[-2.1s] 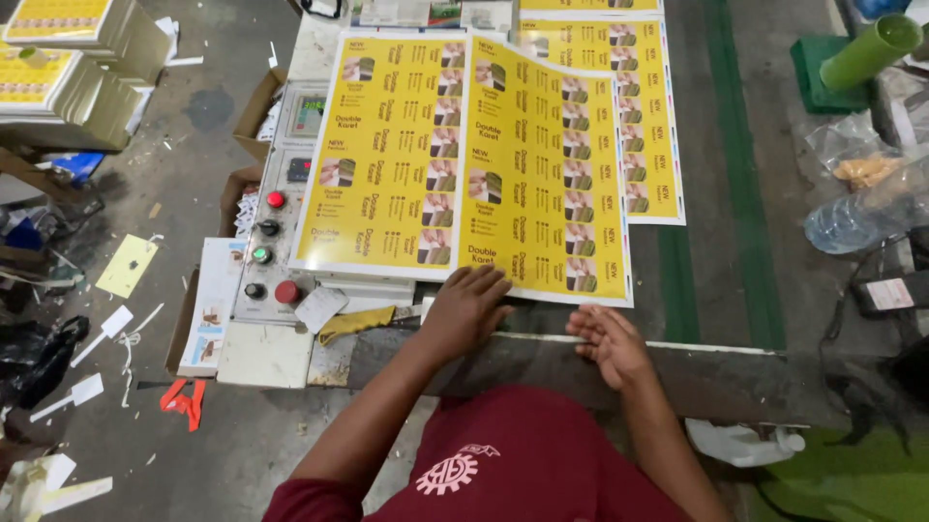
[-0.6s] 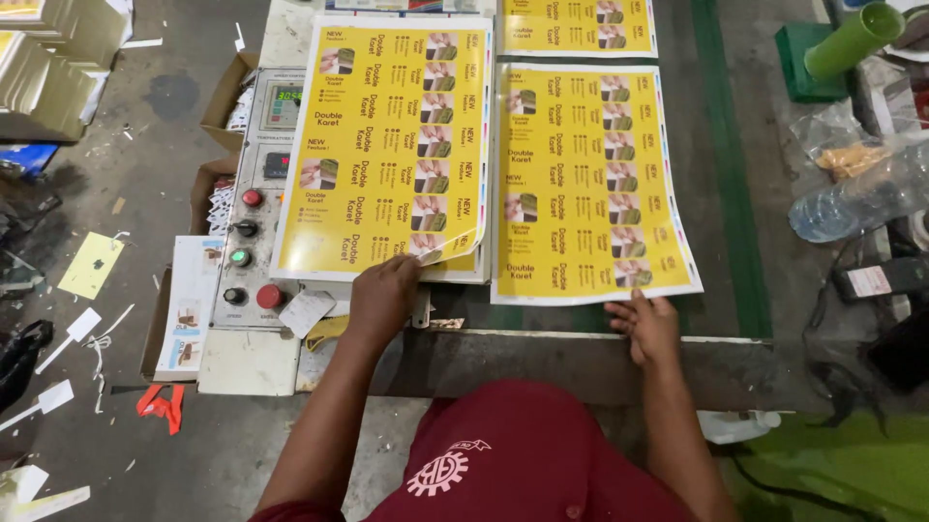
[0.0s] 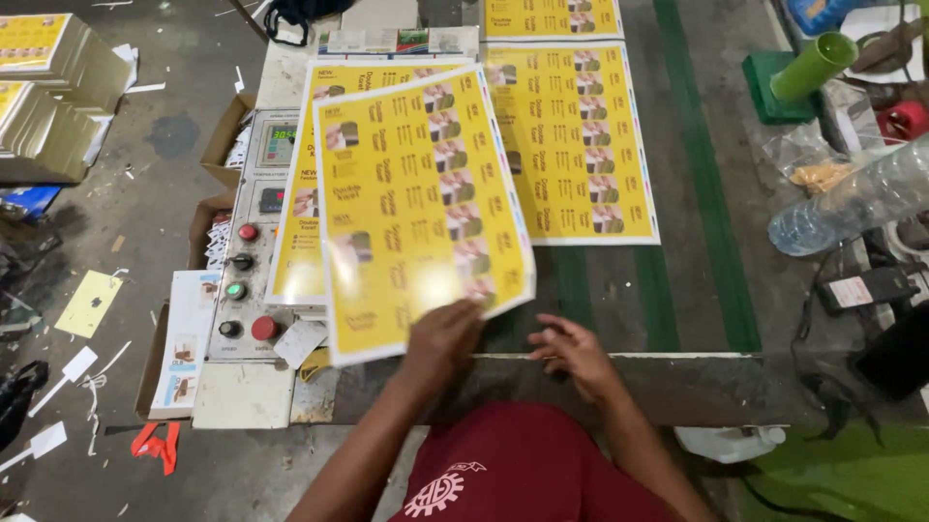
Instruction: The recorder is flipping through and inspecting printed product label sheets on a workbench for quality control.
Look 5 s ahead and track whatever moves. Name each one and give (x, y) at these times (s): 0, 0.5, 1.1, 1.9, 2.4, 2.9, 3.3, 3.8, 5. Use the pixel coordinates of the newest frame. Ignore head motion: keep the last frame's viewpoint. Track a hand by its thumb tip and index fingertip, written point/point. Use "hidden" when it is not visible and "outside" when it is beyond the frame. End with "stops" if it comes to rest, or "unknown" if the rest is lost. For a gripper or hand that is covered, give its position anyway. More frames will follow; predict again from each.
yellow printed label sheet: (421, 210) (516, 241) (597, 252) (581, 72) (581, 72) (581, 72) (581, 72) (581, 72) hidden
yellow printed label sheet: (308, 196) (308, 196) (409, 176) (425, 201) (532, 233) (621, 253) (602, 233) (581, 86) (581, 86)
yellow printed label sheet: hidden hidden hidden (393, 171) (393, 171) (393, 171) (415, 170) (396, 179) (613, 254)
left hand: (480, 322)/(480, 315) (454, 299)/(452, 282) (416, 287)/(419, 280) (455, 317)/(460, 308) (487, 322)/(487, 312) (406, 308)/(416, 278) (411, 291)/(413, 292) (404, 289)/(409, 277) (409, 302)/(411, 282)
right hand: (549, 333)/(544, 318) (620, 344)/(616, 337) (672, 379)/(668, 376) (588, 338)/(583, 324) (604, 341)/(602, 336) (697, 387)/(693, 379) (661, 365)/(657, 363) (650, 316)/(658, 308) (697, 384)/(694, 378)

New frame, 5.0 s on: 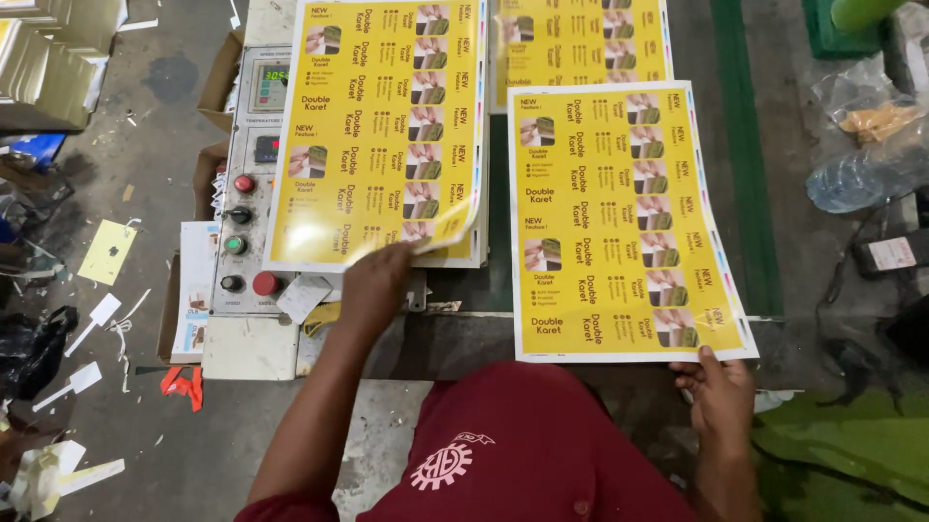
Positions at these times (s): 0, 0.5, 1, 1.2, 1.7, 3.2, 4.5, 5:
yellow printed label sheet: (621, 220) (594, 191) (589, 121) (589, 121) (589, 121) hidden hidden hidden
yellow printed label sheet: (382, 130) (381, 135) (386, 144) (429, 202) (566, 197) (592, 21) stops
yellow printed label sheet: hidden hidden hidden (301, 149) (301, 149) (411, 162) (604, 223) (591, 165)
yellow printed label sheet: hidden hidden hidden hidden hidden (291, 150) (386, 140) (376, 133)
left hand: (405, 267)/(408, 246) (408, 258)/(408, 257) (442, 271)/(444, 259) (538, 318)/(537, 299) (440, 282)/(433, 252) (461, 281)/(465, 274) (406, 257)/(405, 253) (359, 238)/(367, 223)
right hand: (706, 352)/(704, 345) (665, 315)/(663, 310) (612, 312)/(610, 297) (550, 321)/(546, 296) (670, 318)/(668, 312) (603, 305)/(598, 293) (674, 353)/(669, 347) (658, 294)/(660, 284)

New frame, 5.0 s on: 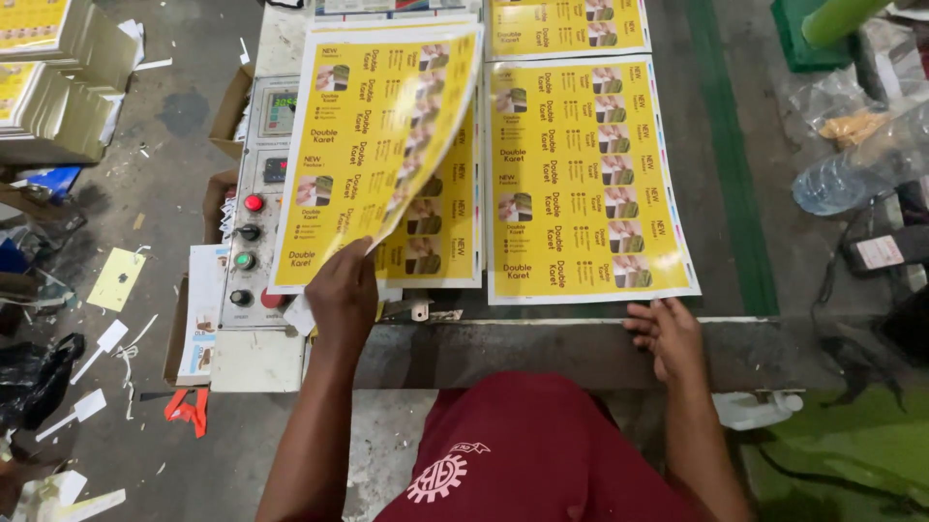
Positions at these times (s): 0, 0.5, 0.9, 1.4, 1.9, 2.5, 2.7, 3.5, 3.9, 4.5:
yellow printed label sheet: (584, 177) (554, 120) (554, 120) (554, 120) (554, 120) (554, 120) (554, 120) hidden hidden hidden
yellow printed label sheet: (380, 152) (458, 216) (623, 260) (596, 239) (594, 209) (559, 47) stops
yellow printed label sheet: (443, 225) (443, 225) (443, 225) (378, 155) (390, 156) (438, 217) (467, 232) (618, 233) (602, 228) (579, 158)
yellow printed label sheet: hidden hidden hidden hidden (312, 171) (312, 171) (312, 171) (383, 147) (385, 148) (388, 167)
left hand: (364, 253)/(372, 239) (554, 347)/(552, 330) (479, 338)/(473, 280) (394, 259)/(390, 256) (397, 258)/(398, 255) (519, 325)/(528, 310) (556, 353)/(554, 329) (398, 259)/(401, 252) (382, 245)/(383, 242) (417, 280)/(418, 275)
right hand: (658, 304)/(660, 294) (565, 329)/(560, 320) (706, 334)/(707, 318) (705, 367)/(702, 356) (679, 329)/(679, 322) (570, 333)/(567, 313) (569, 329)/(567, 314) (697, 354)/(699, 346) (676, 345)/(676, 339) (641, 316)/(642, 300)

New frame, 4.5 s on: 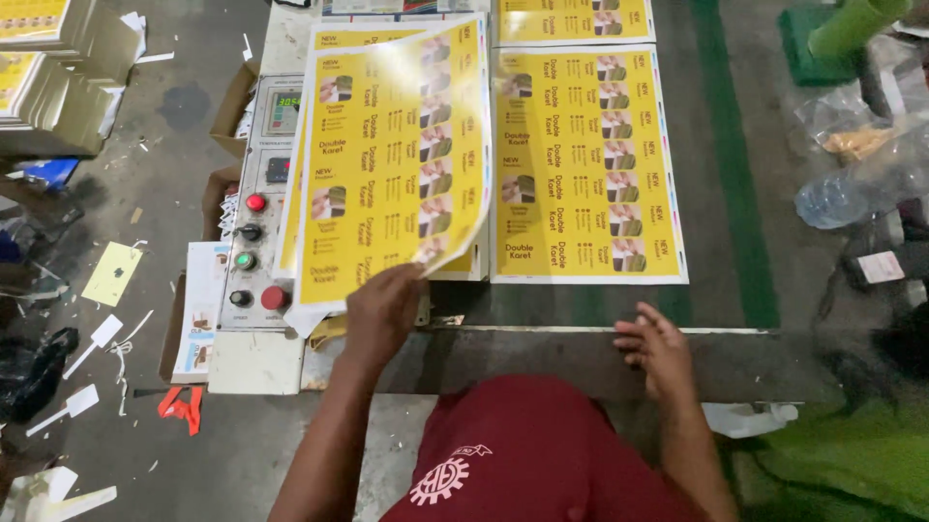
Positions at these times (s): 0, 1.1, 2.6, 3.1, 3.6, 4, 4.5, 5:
yellow printed label sheet: (395, 167) (625, 233) hidden hidden (511, 33) stops
yellow printed label sheet: (462, 261) (400, 152) hidden hidden (572, 215) (548, 180) (510, 133) (502, 72)
yellow printed label sheet: hidden hidden (329, 157) (329, 157) (329, 157) (352, 153) (351, 167) (335, 165)
right hand: (642, 321)/(643, 306) (708, 367)/(709, 357) unknown

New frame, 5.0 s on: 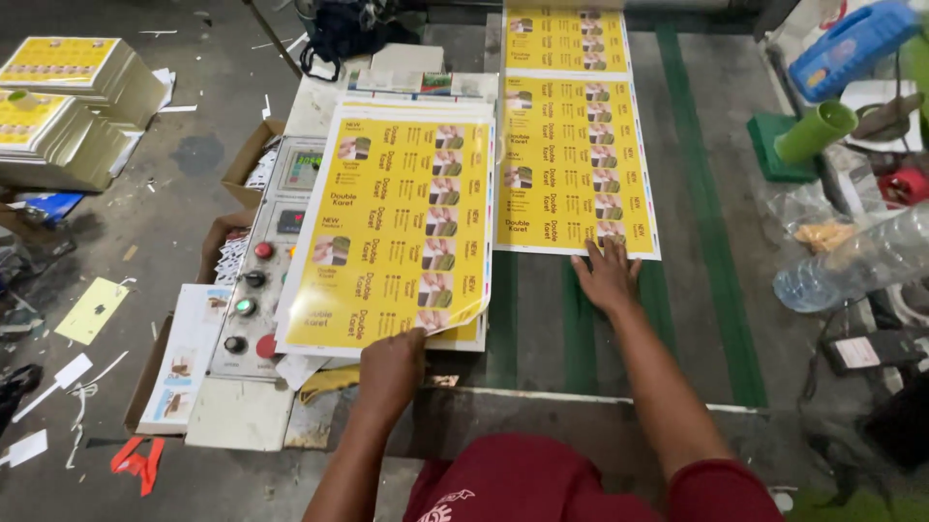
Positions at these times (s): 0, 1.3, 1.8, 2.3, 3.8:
yellow printed label sheet: (573, 164) (571, 84) (571, 84) (571, 84) hidden
yellow printed label sheet: (395, 228) (602, 262) (578, 188) (586, 142) (586, 142)
yellow printed label sheet: hidden (413, 215) (400, 231) (470, 238) (576, 112)
yellow printed label sheet: hidden hidden hidden (339, 221) (400, 225)
left hand: (416, 350)/(420, 349) (428, 340)/(432, 321) (415, 360)/(426, 342) (529, 364)/(531, 348) (419, 336)/(428, 321)
right hand: (576, 261)/(589, 247) (668, 384)/(667, 377) (635, 284)/(633, 277) (551, 375)/(548, 351) (614, 374)/(608, 360)

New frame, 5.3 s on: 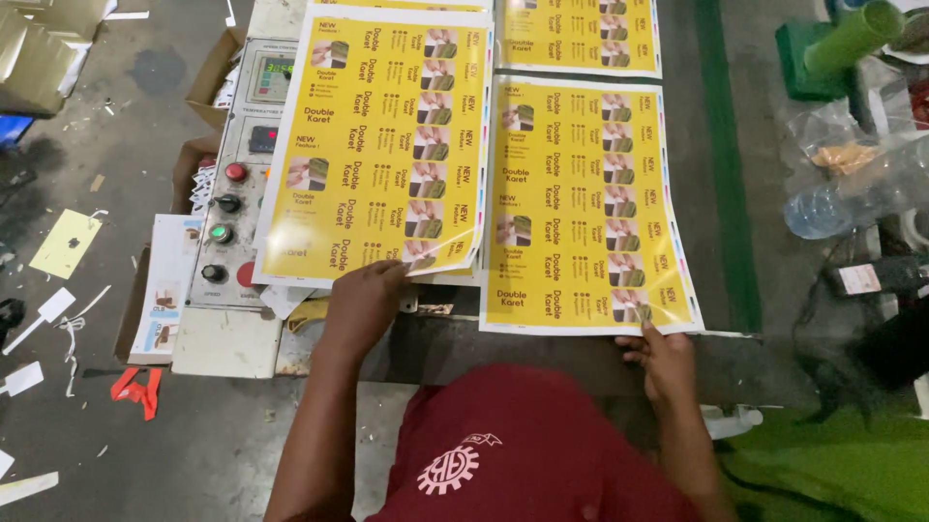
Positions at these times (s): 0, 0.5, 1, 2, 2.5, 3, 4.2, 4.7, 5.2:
yellow printed label sheet: (584, 203) outside outside outside outside outside hidden hidden hidden
yellow printed label sheet: (385, 145) (377, 160) (481, 220) (592, 237) (584, 173) (596, 18) stops
yellow printed label sheet: hidden (452, 274) (452, 274) (387, 159) (375, 157) (483, 209) (593, 223) (583, 169) (583, 169)
yellow printed label sheet: hidden hidden hidden hidden (439, 233) (439, 233) (392, 149) (381, 145) (448, 219)
left hand: (402, 286)/(411, 277) (395, 275)/(405, 261) (521, 340)/(525, 319) (387, 288)/(384, 290) (362, 249)/(367, 241) (543, 350)/(542, 326) (373, 278)/(376, 277) (387, 279)/(398, 267) (516, 353)/(523, 333)
right hand: (649, 328)/(649, 322) (622, 319)/(618, 306) (586, 322)/(578, 316) (661, 367)/(655, 361) (648, 299)/(642, 296) (560, 329)/(557, 316) (641, 344)/(638, 339) (614, 336)/(609, 324) (568, 319)/(562, 312)

